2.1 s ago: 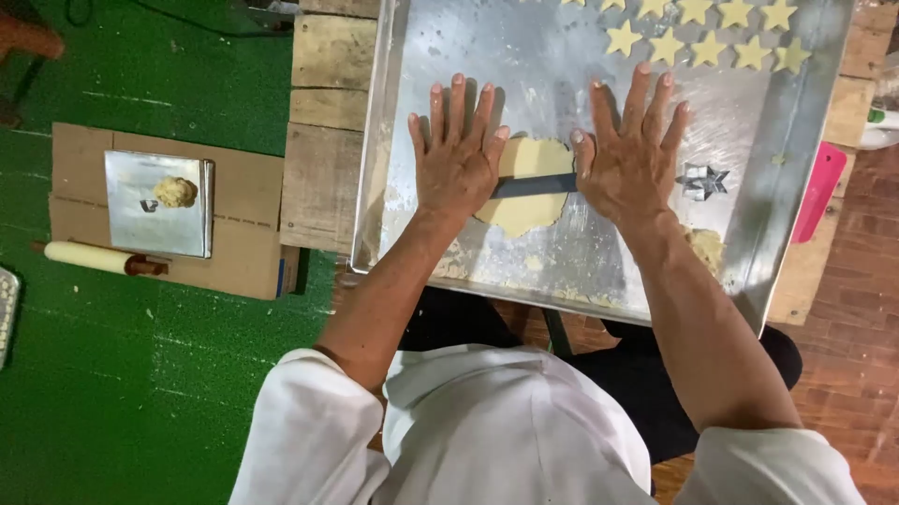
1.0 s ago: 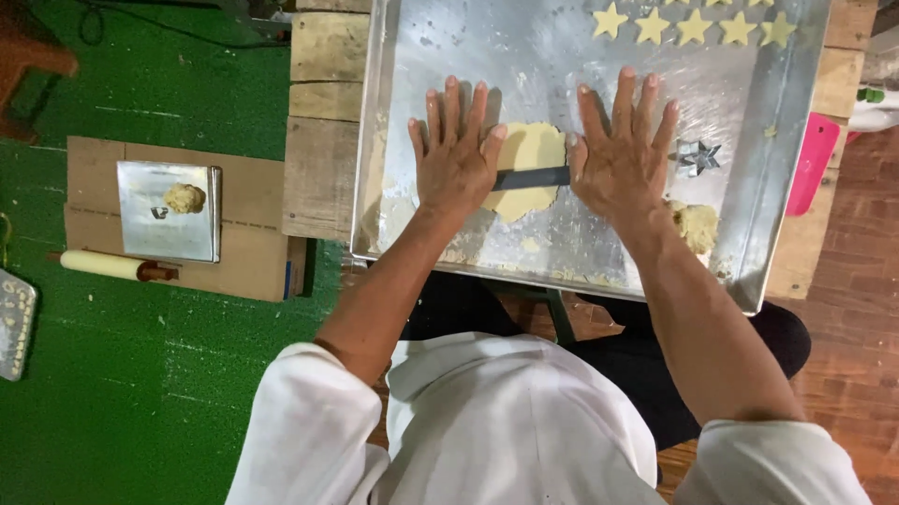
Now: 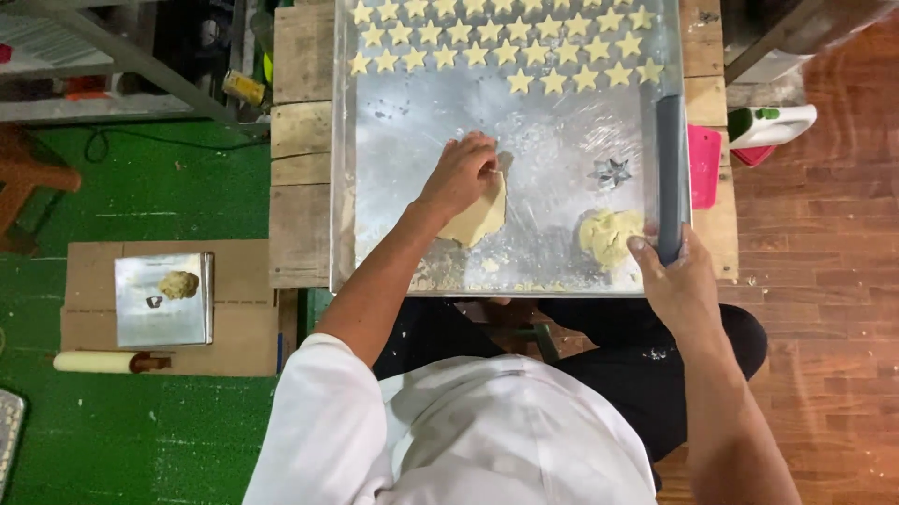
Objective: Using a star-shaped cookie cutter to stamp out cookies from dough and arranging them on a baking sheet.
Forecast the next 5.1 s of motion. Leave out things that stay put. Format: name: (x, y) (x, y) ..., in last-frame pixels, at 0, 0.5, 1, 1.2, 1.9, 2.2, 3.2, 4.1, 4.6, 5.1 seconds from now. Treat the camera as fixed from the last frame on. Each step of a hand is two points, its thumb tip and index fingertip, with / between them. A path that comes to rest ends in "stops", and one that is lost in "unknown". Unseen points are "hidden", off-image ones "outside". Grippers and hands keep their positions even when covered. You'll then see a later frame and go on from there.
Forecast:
dark gray rolling rod: (671, 180) (521, 157) (525, 129) (494, 175) (490, 234) (486, 230) (486, 245) (485, 201) (487, 220) (491, 185)
left hand: (495, 172)/(491, 171) (493, 175)/(482, 162) (446, 190)/(442, 163) (453, 175)/(441, 146) (436, 218)/(437, 218) (441, 199)/(432, 179) (449, 234)/(440, 206) (448, 164)/(439, 125) (456, 189)/(446, 159) (445, 121)/(441, 90)
right hand: (632, 235)/(646, 236) (492, 216)/(502, 226) (528, 185)/(531, 174) (524, 197)/(527, 204) (535, 221)/(532, 197) (530, 212)/(534, 172) (522, 224)/(526, 184) (514, 143)/(511, 98) (516, 180)/(530, 136) (521, 107)/(526, 81)

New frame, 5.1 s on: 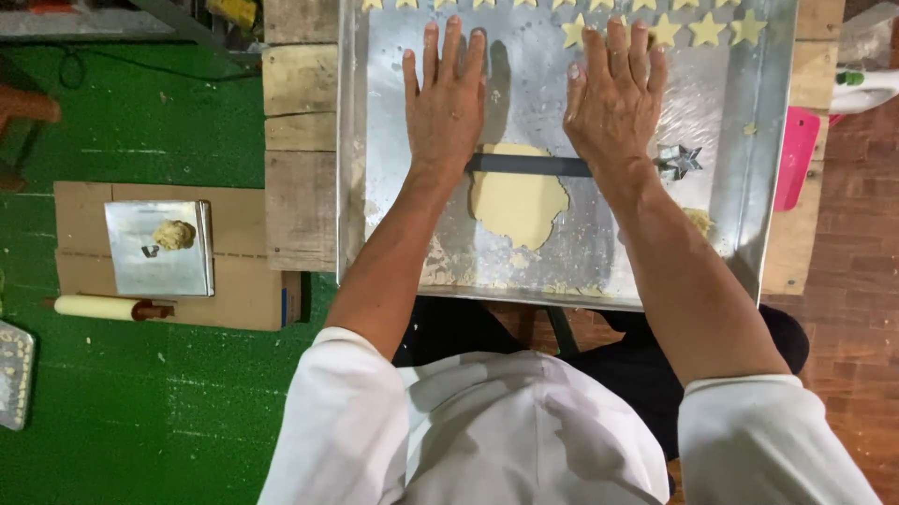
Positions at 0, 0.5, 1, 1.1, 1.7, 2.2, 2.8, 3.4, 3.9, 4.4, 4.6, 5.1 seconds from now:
dark gray rolling rod: (528, 164) (521, 201) (524, 231) (523, 240) (522, 232) (532, 179) (535, 170) (518, 223) (517, 249) (522, 275) stops
left hand: (478, 76)/(477, 36) (488, 154)/(473, 109) (493, 214)/(478, 166) (493, 225)/(479, 186) (500, 244)/(486, 197) (491, 134)/(490, 88) (490, 110)/(481, 67) (484, 219)/(478, 175) (480, 268)/(485, 229) (482, 264)/(490, 229) (487, 178)/(481, 141) (502, 152)/(505, 147)
right hand: (579, 66)/(590, 31) (554, 148)/(577, 98) (563, 204)/(573, 155) (562, 218)/(570, 173) (564, 212)/(578, 169) (576, 99)/(591, 54) (567, 85)/(583, 44) (551, 198)/(564, 154) (559, 249)/(554, 209) (569, 280)/(563, 263) (571, 226)/(564, 209) (540, 160)/(537, 151)

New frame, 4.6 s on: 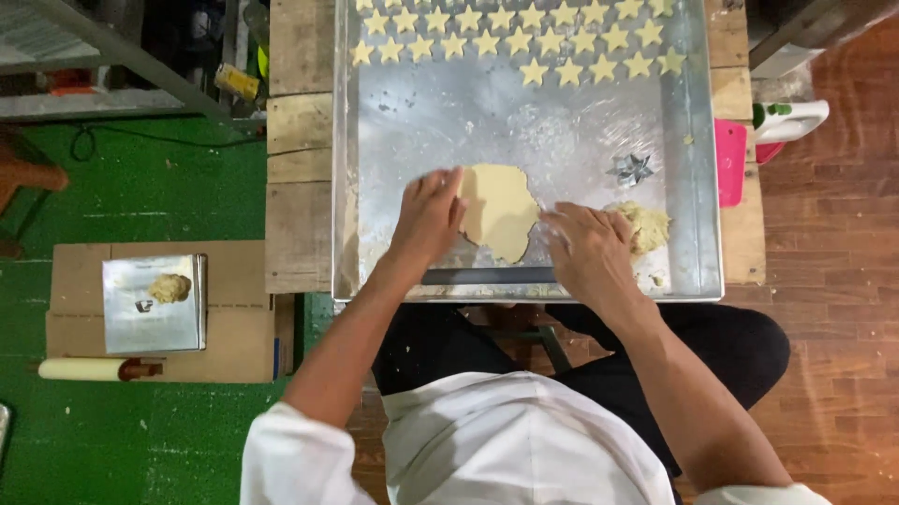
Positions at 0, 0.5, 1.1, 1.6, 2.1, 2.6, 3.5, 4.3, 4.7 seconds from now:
dark gray rolling rod: (503, 275) (503, 275) (503, 275) (503, 275) (503, 275) (503, 275) (503, 275) (502, 279) (495, 233)
metal star cookie cutter: (632, 170) (632, 170) (632, 170) (635, 164) (579, 158) (481, 170) stops
left hand: (468, 200)/(461, 170) (480, 178)/(483, 174) (486, 184)/(485, 158) (477, 188)/(477, 156) (462, 174)/(477, 152) (449, 177)/(473, 160) (443, 184)/(470, 168) (463, 284)/(458, 266) (458, 246)/(454, 235)
right hand: (546, 235)/(539, 221) (514, 181)/(510, 173) (530, 161)/(529, 137) (623, 177)/(636, 149) (587, 176)/(589, 141) (491, 185)/(489, 148) (485, 185)/(487, 134) (539, 283)/(535, 264) (532, 243)/(526, 227)

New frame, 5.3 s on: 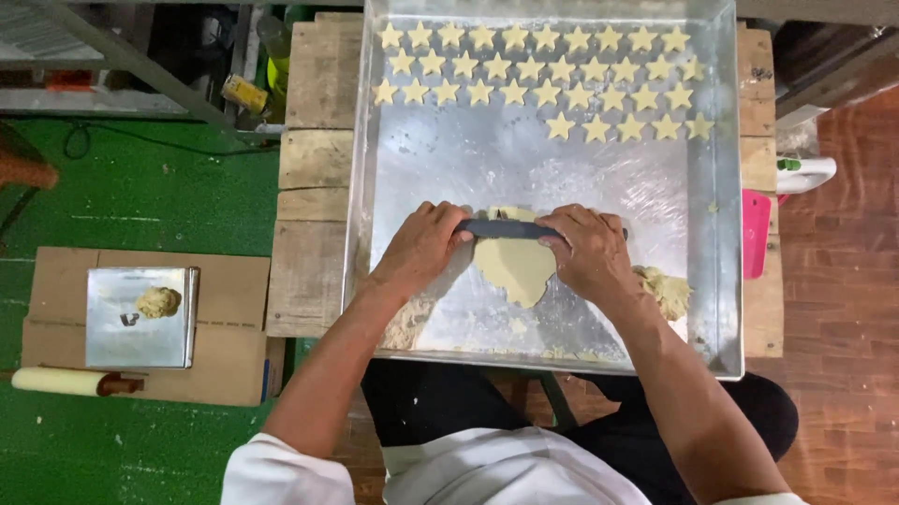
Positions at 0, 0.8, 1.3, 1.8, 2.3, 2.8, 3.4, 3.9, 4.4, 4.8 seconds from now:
dark gray rolling rod: (517, 230) (514, 222) (514, 217) (512, 228) (517, 218) (532, 225) (561, 199) (575, 207) stops
left hand: (471, 234)/(464, 226) (473, 211)/(455, 218) (468, 197)/(453, 215) (474, 225)/(454, 225) (470, 200)/(456, 209) (469, 210)/(468, 192) outside/(574, 483) (351, 400)/(504, 347) (407, 222)/(475, 202) (469, 204)/(476, 208)
right hand: (543, 234)/(540, 223) (546, 215)/(541, 214) (546, 213)/(544, 213) (543, 229)/(545, 225) (545, 213)/(542, 213) (556, 237)/(556, 218) (580, 224)/(583, 207) (537, 230)/(541, 215) (518, 241)/(520, 222) (508, 237)/(514, 227)

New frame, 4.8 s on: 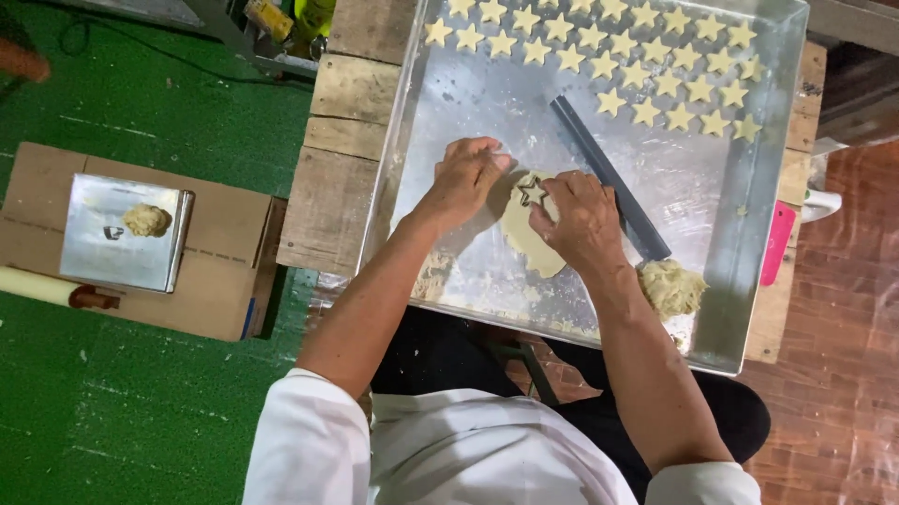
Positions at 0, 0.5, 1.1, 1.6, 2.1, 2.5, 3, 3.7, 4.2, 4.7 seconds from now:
metal star cookie cutter: (531, 192) (531, 191) (533, 190) (533, 192) (529, 190) (531, 190) (554, 175) (566, 172) (624, 163) (610, 167)
left hand: (507, 157)/(508, 166) (526, 173)/(523, 181) (526, 175)/(511, 190) (512, 192)/(515, 195) (518, 188)/(514, 196) (525, 185)/(517, 196) (520, 187)/(520, 184) (527, 192)/(529, 194) (519, 210)/(521, 196) (515, 199)/(515, 203)
right hand: (535, 200)/(544, 191) (537, 198)/(541, 187) (537, 200)/(539, 188) (539, 204)/(544, 187) (540, 202)/(532, 196) (538, 204)/(530, 196) (562, 188)/(557, 185) (572, 182)/(569, 180) (616, 182)/(620, 177) (602, 184)/(609, 180)

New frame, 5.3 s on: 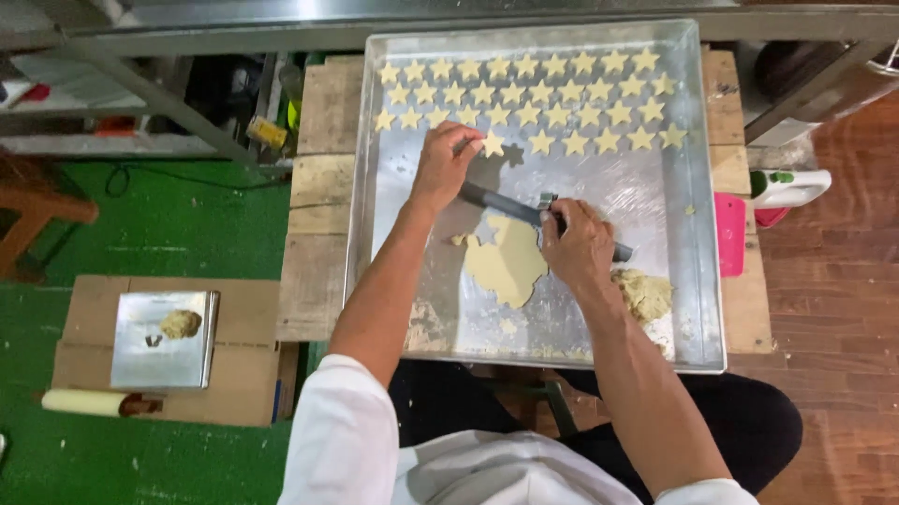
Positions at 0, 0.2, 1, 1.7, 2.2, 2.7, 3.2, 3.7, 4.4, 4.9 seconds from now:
dark gray rolling rod: (542, 222) (542, 222) (542, 222) (542, 222) (542, 222) (542, 222) (548, 223) (549, 211) stops
metal star cookie cutter: (548, 202) (548, 202) (547, 202) (548, 200) (547, 201) (547, 201) (554, 196) (545, 204) (512, 232) (510, 234)
star-shaped dough cookie: (493, 144) (502, 151) (508, 144) stops
left hand: (481, 139)/(483, 141) (490, 152)/(490, 147) (498, 144)/(497, 140) (500, 145)/(501, 141) (499, 144)/(503, 138) (495, 139)/(495, 128) (465, 213)/(473, 192) (481, 190)/(479, 172) (483, 221)/(496, 210) (483, 224)/(494, 209)
right hand: (549, 218)/(554, 211) (546, 218)/(553, 212) (548, 219)/(552, 210) (550, 215)/(553, 208) (550, 217)/(553, 208) (548, 217)/(553, 210) (555, 211)/(557, 202) (546, 218)/(549, 199) (519, 239)/(514, 222) (517, 241)/(511, 225)

